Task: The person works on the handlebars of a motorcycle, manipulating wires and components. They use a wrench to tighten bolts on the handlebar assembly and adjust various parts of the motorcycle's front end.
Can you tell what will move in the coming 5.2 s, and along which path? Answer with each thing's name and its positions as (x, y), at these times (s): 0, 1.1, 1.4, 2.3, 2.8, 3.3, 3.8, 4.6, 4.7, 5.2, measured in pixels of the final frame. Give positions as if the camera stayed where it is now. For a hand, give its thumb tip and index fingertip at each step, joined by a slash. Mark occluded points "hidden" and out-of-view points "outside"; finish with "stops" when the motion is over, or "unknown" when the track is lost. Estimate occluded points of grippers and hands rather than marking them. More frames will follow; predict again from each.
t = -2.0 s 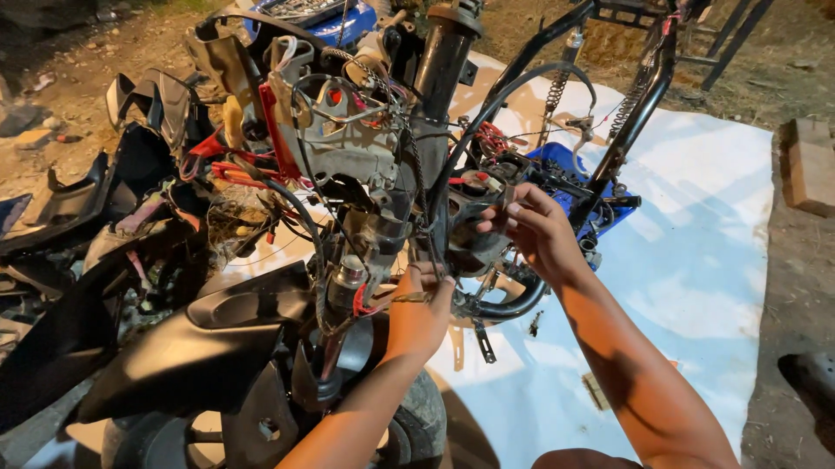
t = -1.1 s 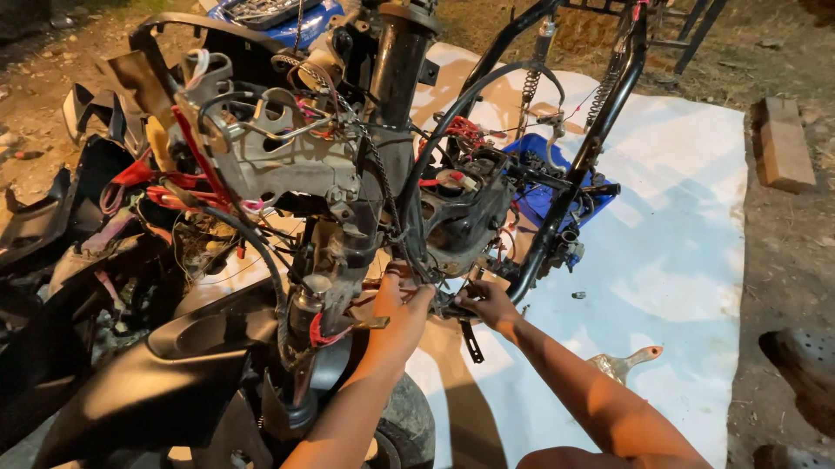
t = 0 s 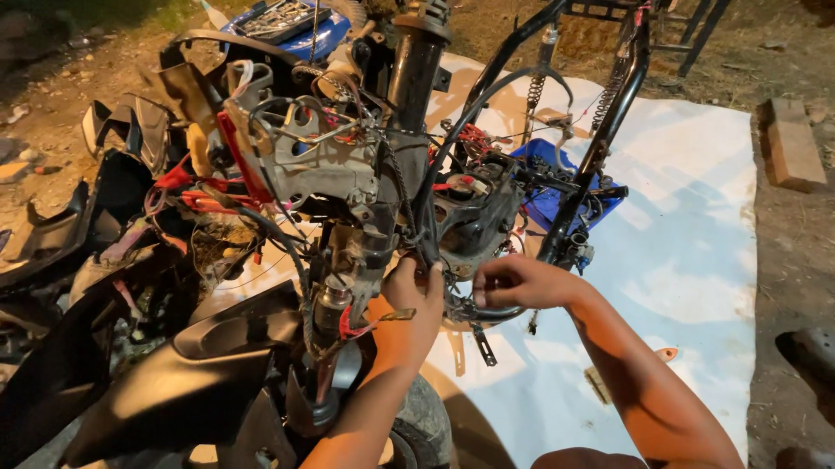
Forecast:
left hand: (439, 263)/(428, 278) (441, 294)/(428, 286) (448, 280)/(434, 266) (460, 302)/(427, 281) (433, 277)/(426, 268) (415, 274)/(418, 265) (409, 273)/(415, 266) (406, 274)/(419, 270) (403, 275)/(415, 265) (399, 267)/(409, 260)
right hand: (481, 308)/(480, 297) (433, 251)/(432, 237) (432, 254)/(429, 239) (423, 254)/(431, 240) (436, 253)/(451, 227) (442, 252)/(425, 228) (441, 264)/(413, 212) (414, 273)/(414, 236) (405, 263)/(429, 222) (401, 236)/(417, 238)

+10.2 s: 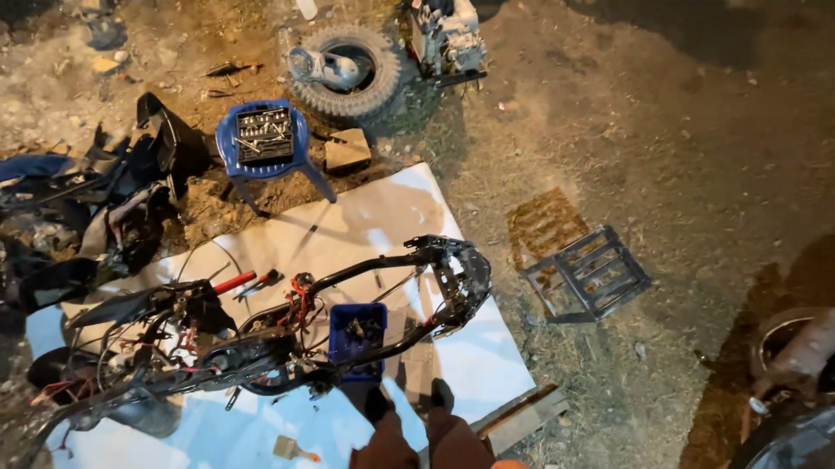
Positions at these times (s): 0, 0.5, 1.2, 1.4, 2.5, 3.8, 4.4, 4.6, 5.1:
small grey cutter blade: (471, 410) (472, 411) (424, 304) (424, 308) hidden hidden hidden hidden (478, 308)
thin black wire with red taped end: hidden hidden (429, 323) (428, 320) (420, 323) (423, 324) (419, 315) (416, 312) (415, 305)

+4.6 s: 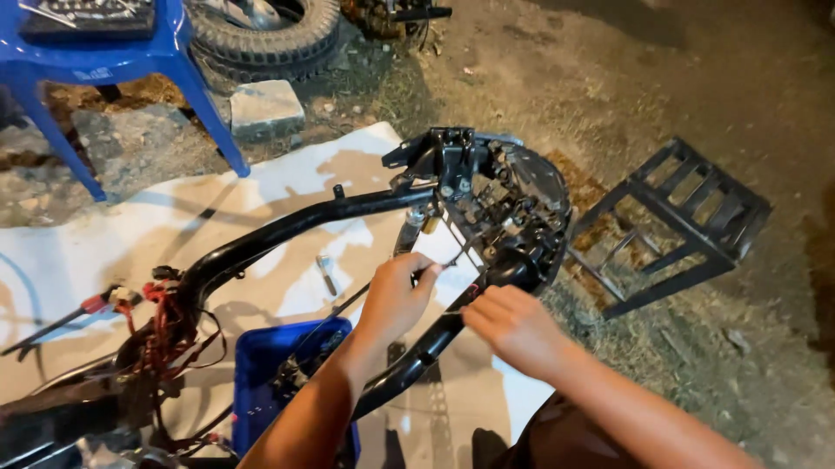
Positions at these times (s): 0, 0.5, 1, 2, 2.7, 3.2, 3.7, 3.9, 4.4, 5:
thin black wire with red taped end: (454, 261) (455, 232) (459, 246) (461, 250) (462, 252) (457, 247) (447, 229) (446, 231) (461, 268) hidden
left hand: (435, 268)/(432, 268) (427, 245)/(426, 250) (436, 266)/(434, 263) (445, 277)/(443, 272) (442, 278)/(440, 272) (435, 270)/(435, 264) (412, 244)/(416, 257) (412, 245)/(416, 261) (479, 214)/(463, 193) (519, 200)/(514, 197)
right hand: (479, 323)/(469, 313) (600, 216)/(611, 193) (521, 204)/(562, 178) (528, 196)/(560, 192) (533, 196)/(565, 187) (557, 179)/(567, 196) (548, 184)/(548, 201) (549, 182)/(549, 200) (546, 182)/(546, 198) (546, 180)/(538, 201)

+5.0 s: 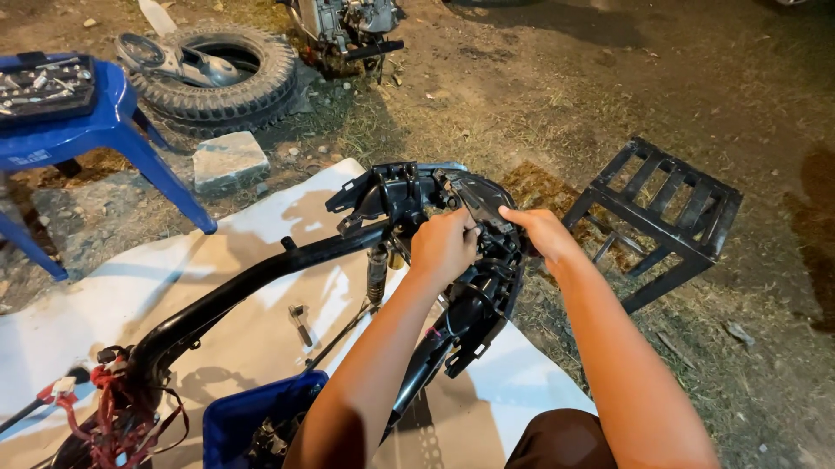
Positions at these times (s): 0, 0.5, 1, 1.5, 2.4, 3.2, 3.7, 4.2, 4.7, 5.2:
left hand: (474, 232)/(469, 230) (471, 238)/(467, 234) (471, 232)/(469, 230) (468, 239)/(467, 232) (466, 241)/(463, 235) (473, 246)/(466, 242) (468, 238)/(459, 239) (464, 235)/(452, 238) (467, 234)/(455, 234) (448, 270)/(449, 244)
right hand: (501, 207)/(499, 228) (501, 209)/(502, 231) (502, 210)/(503, 230) (498, 210)/(510, 235) (493, 210)/(496, 231) (498, 208)/(503, 233) (498, 209)/(507, 235) (496, 209)/(512, 234) (495, 207)/(500, 233) (518, 193)/(528, 213)

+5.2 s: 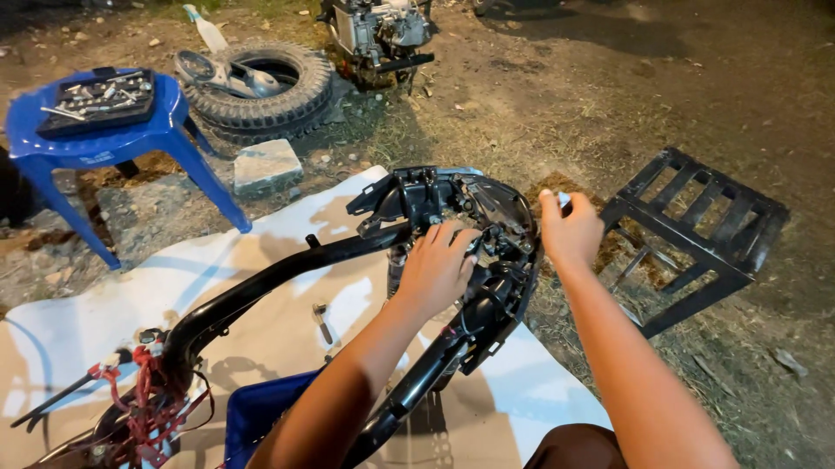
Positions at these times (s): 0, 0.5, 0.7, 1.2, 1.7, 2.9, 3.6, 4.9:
small grey cutter blade: (564, 199) (536, 202) (524, 203) (490, 205) (444, 234) (305, 320) hidden hidden
thin black wire with red taped end: hidden (432, 260) (432, 268) (452, 292) (404, 323) (404, 323) (404, 323) hidden
small metal ratchet wrench: (322, 323) (322, 323) (322, 323) (322, 323) (322, 323) (322, 323) (322, 332) (304, 308)
left hand: (471, 262)/(473, 237) (418, 278)/(415, 258) (431, 282)/(421, 272) (444, 311)/(441, 304) (425, 279)/(424, 258) (292, 304)/(285, 299) (210, 328)/(193, 328) (244, 303)/(213, 289)
right hand: (543, 193)/(553, 213) (490, 233)/(509, 212) (490, 227)/(512, 215) (497, 210)/(491, 206) (453, 232)/(452, 226) (321, 321)/(320, 314) (282, 342)/(280, 333) (283, 307)/(297, 301)

